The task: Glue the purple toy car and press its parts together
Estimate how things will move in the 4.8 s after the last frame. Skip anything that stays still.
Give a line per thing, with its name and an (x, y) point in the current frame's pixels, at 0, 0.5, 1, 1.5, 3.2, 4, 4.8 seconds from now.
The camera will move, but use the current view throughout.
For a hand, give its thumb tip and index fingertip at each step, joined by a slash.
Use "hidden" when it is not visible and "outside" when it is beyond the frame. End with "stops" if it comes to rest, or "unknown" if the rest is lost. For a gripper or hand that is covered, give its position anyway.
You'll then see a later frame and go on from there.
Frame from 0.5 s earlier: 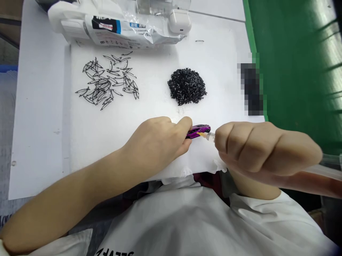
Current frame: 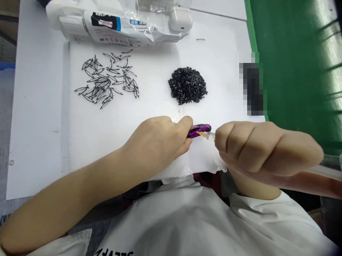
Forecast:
clear glue syringe: (267, 152) (270, 150) (296, 137) (278, 158) (272, 94) (277, 92) (277, 92)

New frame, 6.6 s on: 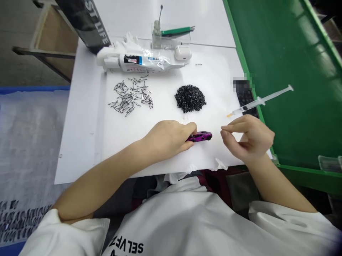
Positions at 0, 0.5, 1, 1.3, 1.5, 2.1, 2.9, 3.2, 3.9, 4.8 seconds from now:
purple toy car: (198, 137) (196, 142) (196, 142) (196, 142) (196, 142) (196, 142) (196, 142) (196, 142) (195, 146) (195, 146)
crumpled white tissue: (183, 173) (183, 173) (178, 177) (180, 181) (185, 184) (187, 182) (188, 180) (189, 167) stops
thin black window trim piece: hidden hidden hidden hidden (197, 194) (196, 189) (203, 190) (237, 155) (201, 145) (201, 146)
left hand: (190, 142)/(190, 135) (199, 214)/(192, 194) (173, 178)/(169, 173) (180, 191)/(175, 192) (179, 188)/(178, 196) (197, 191)/(189, 184) (193, 193)/(189, 194) (180, 169)/(186, 162) (195, 147)/(198, 140) (190, 148)/(195, 147)
right hand: (221, 130)/(223, 135) (162, 100)/(153, 101) (158, 90)/(153, 93) (194, 153)/(196, 161) (204, 192)/(203, 200) (199, 189)/(197, 188) (213, 191)/(211, 194) (242, 156)/(247, 156) (208, 143)/(207, 142) (213, 140)/(207, 139)

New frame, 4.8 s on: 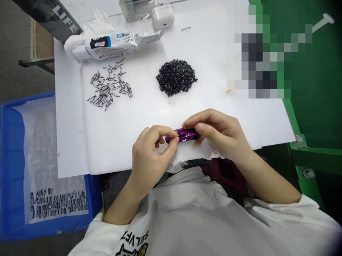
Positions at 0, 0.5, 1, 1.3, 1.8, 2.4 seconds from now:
left hand: (172, 139)/(176, 137) (173, 139)/(178, 136) (174, 141)/(181, 139) (175, 144)/(180, 133) (171, 148)/(176, 131) (171, 145)/(178, 128)
right hand: (194, 127)/(188, 126) (195, 128)/(188, 127) (197, 131)/(187, 130) (199, 132)/(190, 131) (190, 147)/(179, 134) (187, 143)/(178, 128)

